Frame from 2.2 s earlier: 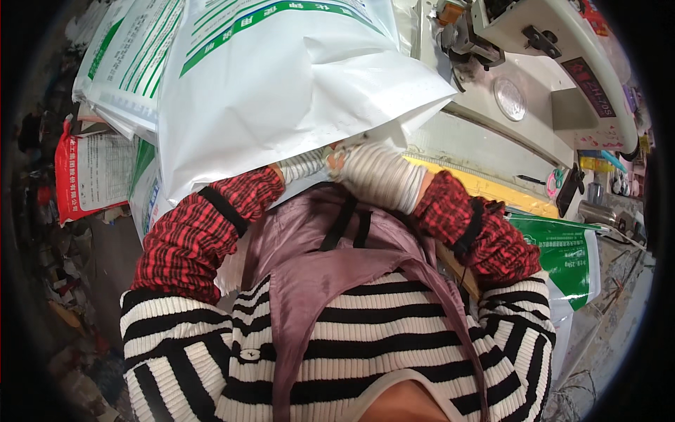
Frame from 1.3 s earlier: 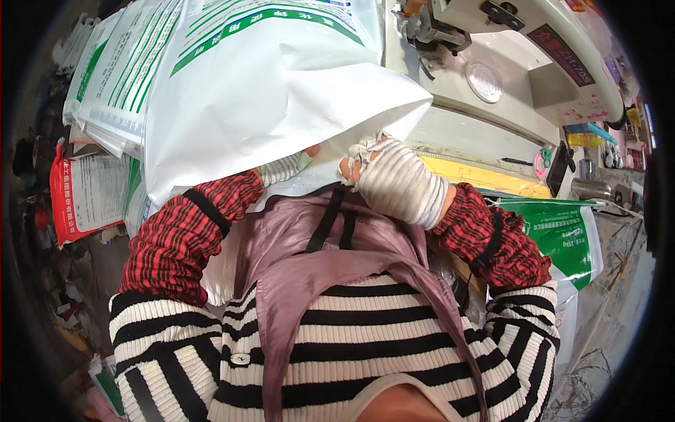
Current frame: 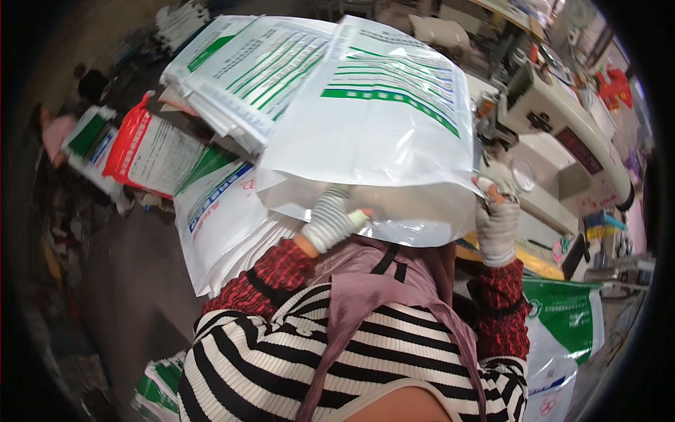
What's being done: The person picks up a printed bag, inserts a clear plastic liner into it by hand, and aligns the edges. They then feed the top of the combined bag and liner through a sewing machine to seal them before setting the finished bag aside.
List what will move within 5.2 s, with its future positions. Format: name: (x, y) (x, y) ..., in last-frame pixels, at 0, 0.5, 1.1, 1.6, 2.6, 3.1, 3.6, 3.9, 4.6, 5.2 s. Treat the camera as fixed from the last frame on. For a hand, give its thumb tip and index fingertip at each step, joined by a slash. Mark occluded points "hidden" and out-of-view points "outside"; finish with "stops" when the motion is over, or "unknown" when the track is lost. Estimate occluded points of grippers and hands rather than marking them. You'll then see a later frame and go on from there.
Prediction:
white printed bag with clear liner: (385, 114) (370, 102) (352, 68) (369, 123) (424, 59) (407, 127) (425, 100) (407, 128) (403, 131) (410, 135)
left hand: (366, 210)/(356, 177) (269, 142)/(267, 140) (428, 26)/(417, 31) (444, 130)/(442, 124) (445, 145)/(440, 140) (415, 263)/(406, 255) (428, 203)/(426, 186) (432, 238)/(402, 230) (411, 212)/(408, 198) (424, 247)/(426, 233)
right hand: (481, 201)/(476, 179) (481, 205)/(477, 189) (401, 234)/(395, 226) (446, 286)/(462, 263) (446, 164)/(434, 173) (449, 184)/(454, 183) (458, 174)/(455, 176) (437, 188)/(464, 180) (451, 212)/(459, 198) (439, 208)/(464, 193)

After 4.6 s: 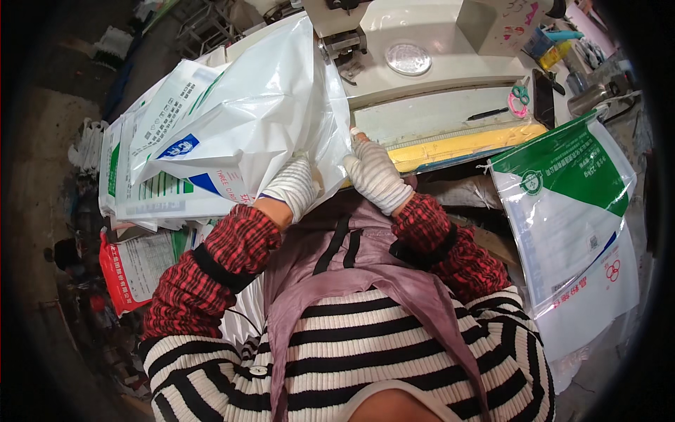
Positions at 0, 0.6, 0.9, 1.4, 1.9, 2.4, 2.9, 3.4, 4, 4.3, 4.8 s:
white printed bag with clear liner: (248, 127) (248, 128) (246, 121) (247, 110) (248, 76) (237, 108) (233, 97) (238, 51) (231, 98) (229, 114) (227, 111)
left hand: (314, 184)/(305, 173) (340, 212)/(334, 197) (346, 207)/(354, 179) (374, 223)/(366, 217) (307, 182)/(313, 175) (343, 225)/(343, 215) (356, 222)/(351, 206) (305, 110)/(321, 107) (263, 183)/(263, 174) (301, 149)/(304, 138) (298, 187)/(279, 158)
right hand: (348, 156)/(354, 133) (334, 162)/(353, 126) (336, 166)/(352, 130) (348, 163)/(350, 130) (338, 136)/(345, 104) (331, 139)/(337, 121) (331, 121)/(336, 91) (346, 141)/(348, 138) (353, 124)/(342, 97) (345, 142)/(341, 97) (347, 146)/(350, 103)

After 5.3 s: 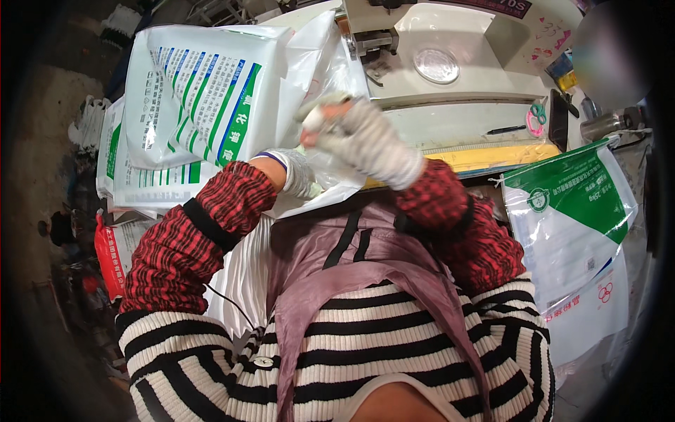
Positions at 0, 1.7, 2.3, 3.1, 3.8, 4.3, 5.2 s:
white printed bag with clear liner: (243, 105) (250, 121) (248, 117) (248, 59) (229, 110) (219, 53) (181, 97)
left hand: (316, 194)/(306, 180) (367, 149)/(352, 141) (377, 202)/(373, 182) (330, 148)/(336, 141) (382, 214)/(373, 207) (340, 93)/(337, 84) (152, 156)/(160, 157)
right hand: (305, 141)/(305, 130) (368, 203)/(363, 182) (374, 153)/(363, 153) (359, 156)/(353, 156) (350, 136)/(361, 129) (357, 113)/(359, 130) (313, 87)/(305, 82)

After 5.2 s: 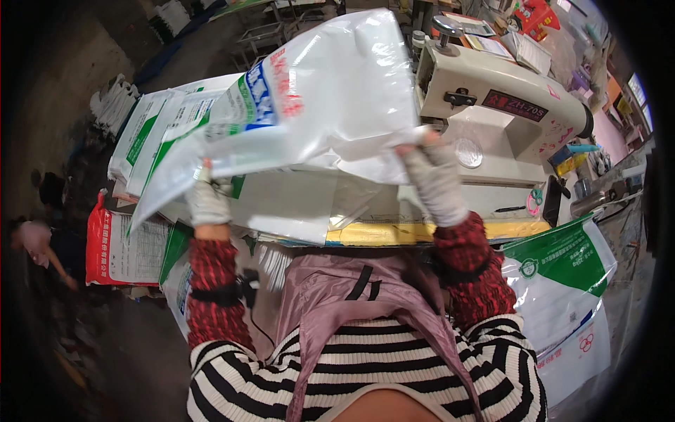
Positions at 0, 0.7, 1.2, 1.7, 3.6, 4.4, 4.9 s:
white printed bag with clear liner: (274, 116) (252, 170) (246, 210) (247, 206) (127, 313) (205, 277) (206, 266)
left hand: (207, 157)/(212, 162) (231, 232)/(235, 222) (231, 280)/(229, 272) (255, 325)/(253, 315) (114, 410)/(113, 390) (225, 347)/(232, 357) (200, 306)/(180, 298)
right hand: (403, 153)/(399, 148) (302, 286)/(299, 280) (323, 200)/(318, 188) (317, 228)/(311, 218) (227, 240)/(236, 239) (290, 243)/(291, 239) (306, 273)/(308, 268)

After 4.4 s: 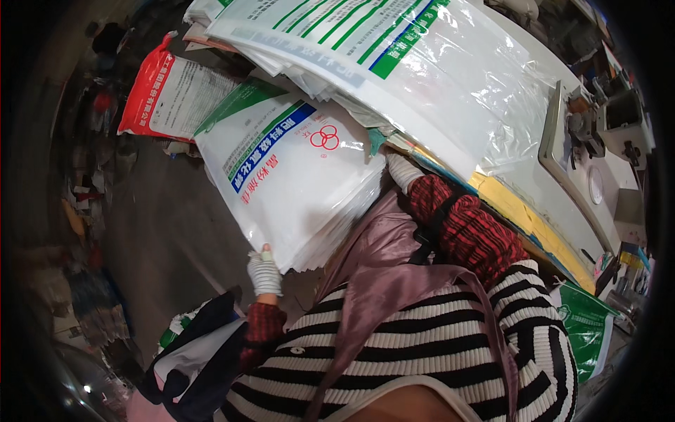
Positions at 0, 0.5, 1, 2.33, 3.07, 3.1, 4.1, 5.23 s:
white printed bag with clear liner: (285, 158) (323, 151) stops
white printed bag with clear liner: (390, 37) (390, 37) (387, 40) (391, 40) (386, 76) (388, 77) (365, 96) (360, 84)
left hand: (266, 243)/(268, 255) (266, 193)/(243, 175) (502, 143)/(501, 125) (425, 51)/(425, 60) (375, 143)/(362, 139) (379, 145)/(366, 140) (307, 259)/(312, 236) (218, 180)/(219, 152)
right hand: (389, 155)/(390, 151) (418, 203)/(418, 197) (436, 220)/(438, 206) (498, 176)/(499, 179) (526, 152)/(527, 144) (531, 154)/(536, 147) (518, 95)/(514, 82) (493, 191)/(490, 185)

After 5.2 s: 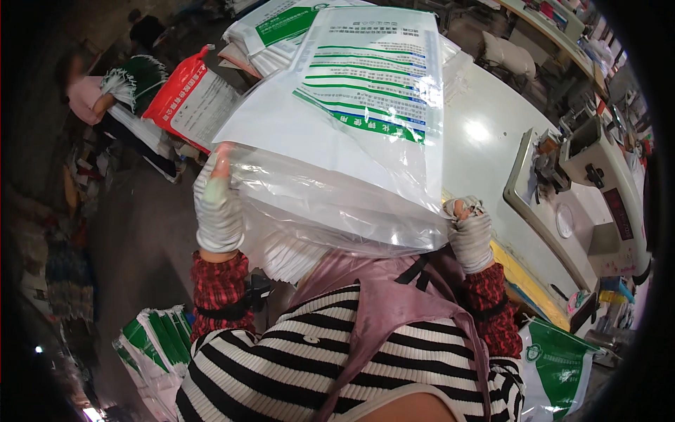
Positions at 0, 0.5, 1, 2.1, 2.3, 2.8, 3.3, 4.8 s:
white printed bag with clear liner: (353, 116) (382, 118) (433, 72) (482, 135) (493, 126) (491, 124) (488, 122) (506, 106)
left hand: (227, 156)/(232, 140) (229, 130)/(237, 127) (519, 73)/(513, 70) (490, 179)/(481, 182) (505, 197)/(496, 199) (496, 241)/(496, 231) (473, 265)/(468, 247) (495, 237)/(497, 227)
right hand: (457, 218)/(454, 212) (461, 226)/(456, 219) (465, 264)/(464, 247) (505, 208)/(508, 195) (501, 214)/(516, 195) (503, 216)/(521, 194) (496, 217)/(513, 201) (501, 200)/(514, 191)

